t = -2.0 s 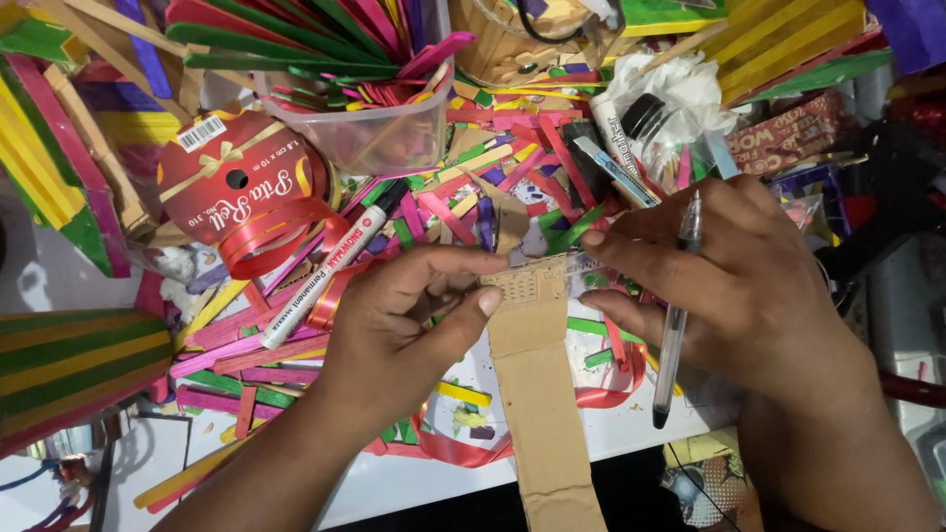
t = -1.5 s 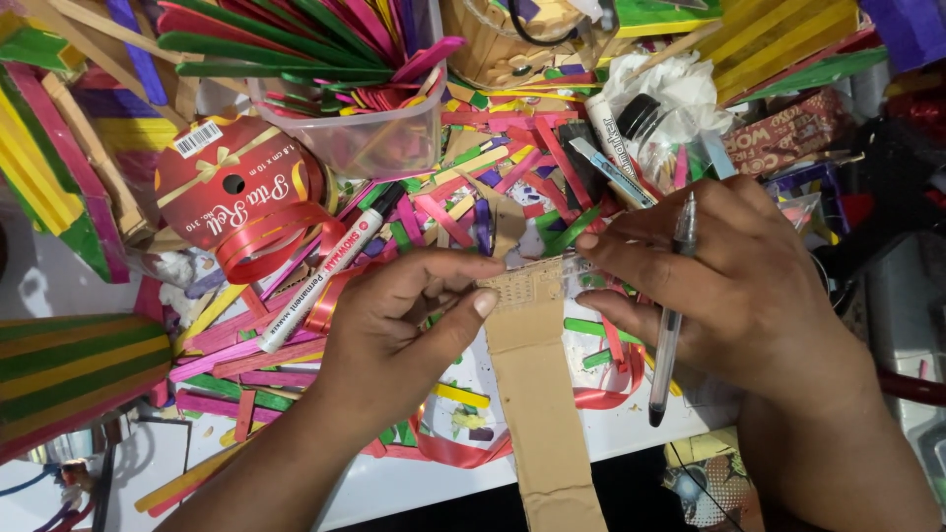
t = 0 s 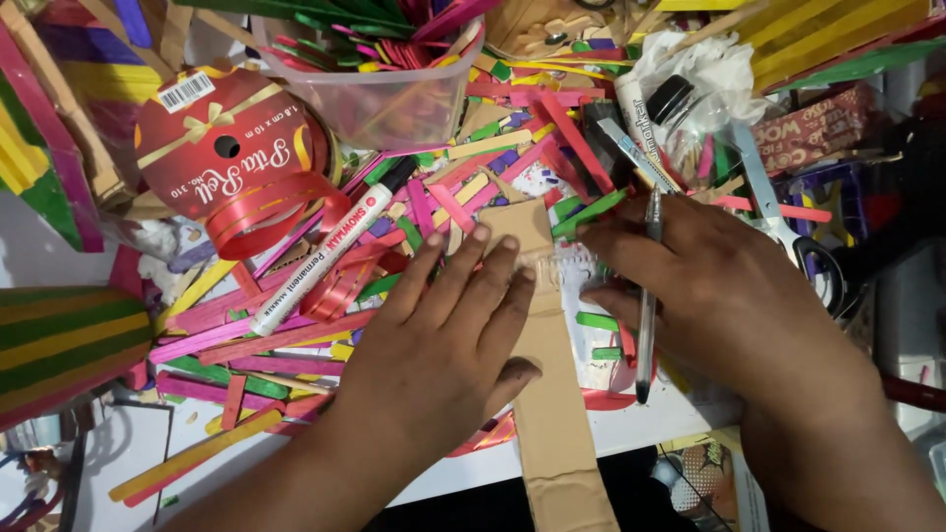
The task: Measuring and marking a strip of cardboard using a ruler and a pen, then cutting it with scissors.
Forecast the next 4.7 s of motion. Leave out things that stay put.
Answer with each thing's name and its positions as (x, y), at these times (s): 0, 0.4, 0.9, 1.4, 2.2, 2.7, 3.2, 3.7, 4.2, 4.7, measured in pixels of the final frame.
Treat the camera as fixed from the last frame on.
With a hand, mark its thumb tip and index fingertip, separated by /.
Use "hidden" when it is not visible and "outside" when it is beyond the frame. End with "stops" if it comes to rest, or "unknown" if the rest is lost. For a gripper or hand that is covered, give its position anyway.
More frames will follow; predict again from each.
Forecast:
clear plastic ruler: (588, 266) (590, 267) (576, 289) (576, 285) (588, 281) (583, 281) (586, 282) (571, 290) (564, 306) (563, 307)
clear ballpoint pen with black cap: (649, 296) (645, 297) (642, 312) (642, 312) (765, 311) (694, 232) (660, 280) (630, 321) (634, 350) (634, 348)
left hand: (541, 362)/(528, 273) (559, 402)/(549, 338) (560, 402)/(555, 343) (560, 399)/(555, 349) (561, 397)/(550, 348) (559, 387)/(549, 345) (561, 393)/(551, 348) (543, 411)/(557, 344) (545, 412)/(561, 360) (545, 408)/(566, 365)
right hand: (599, 291)/(590, 239) (595, 293)/(588, 246) (592, 310)/(581, 264) (590, 309)/(578, 263) (646, 265)/(594, 239) (587, 271)/(572, 255) (600, 267)/(571, 258) (590, 307)/(569, 274) (599, 328)/(575, 308) (600, 326)/(571, 303)

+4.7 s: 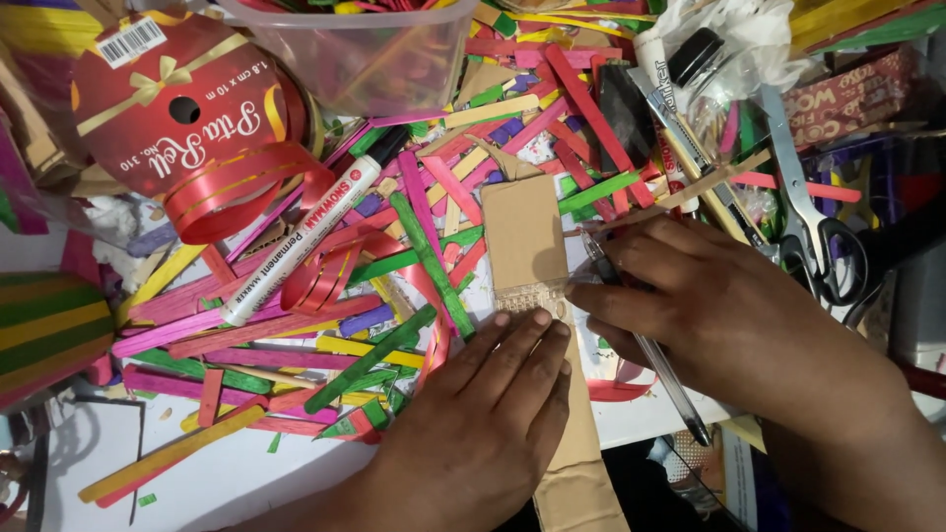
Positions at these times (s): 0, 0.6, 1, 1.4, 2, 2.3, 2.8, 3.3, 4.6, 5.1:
brown cardboard strip: (573, 369) (575, 369) (573, 369) (576, 368) (575, 371) (575, 371) (576, 371) (575, 371) (580, 375) (578, 399)
clear plastic ruler: (569, 294) (572, 293) (590, 288) (587, 289) (583, 292) (584, 292) (584, 291) (584, 292) (584, 296) (604, 227)
clear ballpoint pen with black cap: (645, 338) (647, 336) (765, 275) (708, 239) (700, 241) (700, 241) (700, 243) (697, 246) (676, 332) (770, 262)
left hand: (550, 405)/(571, 357) (554, 406)/(570, 362) (554, 399)/(567, 359) (554, 401)/(567, 358) (551, 400)/(565, 359) (551, 399)/(565, 360) (552, 398)/(566, 359) (551, 399)/(566, 359) (558, 400)/(569, 363) (596, 370)/(577, 315)
right hand: (608, 314)/(577, 289) (606, 315)/(579, 288) (636, 282)/(598, 254) (598, 279)/(579, 264) (592, 280)/(577, 265) (591, 280)/(578, 264) (590, 279)/(578, 264) (589, 278)/(577, 265) (601, 304)/(592, 273) (614, 242)/(649, 210)

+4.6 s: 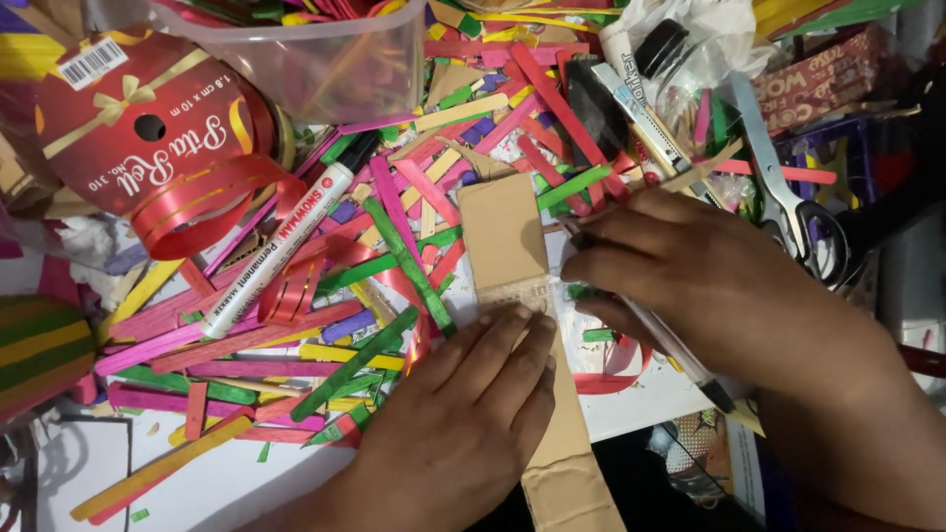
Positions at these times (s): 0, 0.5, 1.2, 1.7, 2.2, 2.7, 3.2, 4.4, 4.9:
brown cardboard strip: (562, 369) (555, 393) (541, 360) (528, 340) stops
clear plastic ruler: (562, 291) (574, 222) (509, 285) (508, 278) (512, 280) stops
clear ballpoint pen with black cap: (653, 322) (736, 248) (628, 332) (615, 324) (616, 317) (684, 289) (690, 276) (651, 212) (651, 211)
left hand: (540, 395)/(551, 358) (572, 364)/(550, 310) (516, 337)/(498, 207) (518, 337)/(500, 198) (518, 336)/(501, 200) (521, 329)/(504, 195) (523, 324)/(505, 222) (525, 325)/(507, 233) (523, 327)/(506, 233)
right hand: (580, 298)/(569, 268) (585, 236)/(616, 203) (561, 311)/(546, 278) (555, 325)/(542, 269) (564, 308)/(549, 259) (599, 269)/(572, 224) (597, 257)/(583, 219) (568, 216)/(555, 178) (569, 211)/(556, 175)

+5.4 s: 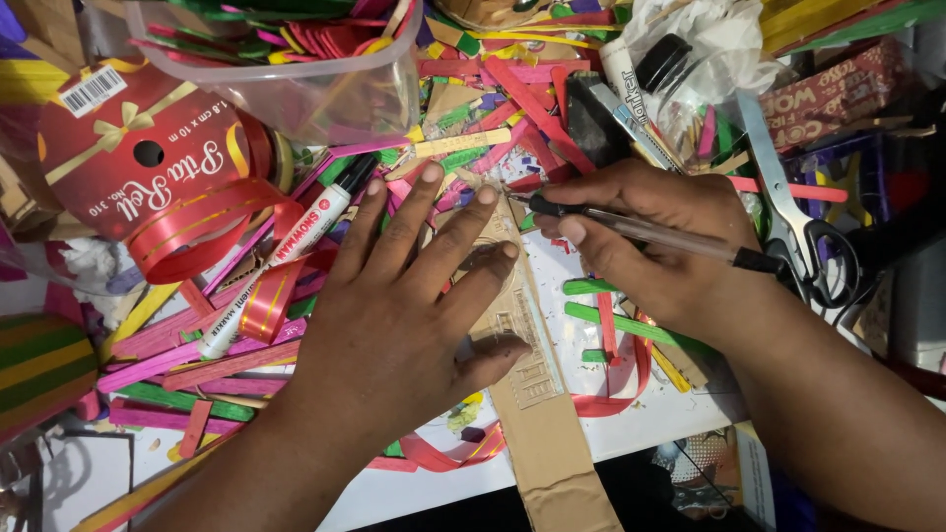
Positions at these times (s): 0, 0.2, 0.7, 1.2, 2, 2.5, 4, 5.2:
clear ballpoint pen with black cap: (650, 232) (650, 232) (647, 234) (646, 233) (642, 235) (647, 236) (662, 249) (669, 279)
right hand: (565, 234)/(553, 194) (568, 232)/(553, 194) (567, 234)/(554, 196) (568, 232)/(553, 196) (569, 236)/(551, 197) (571, 235)/(554, 197) (564, 250)/(555, 231) (578, 292)/(559, 281)

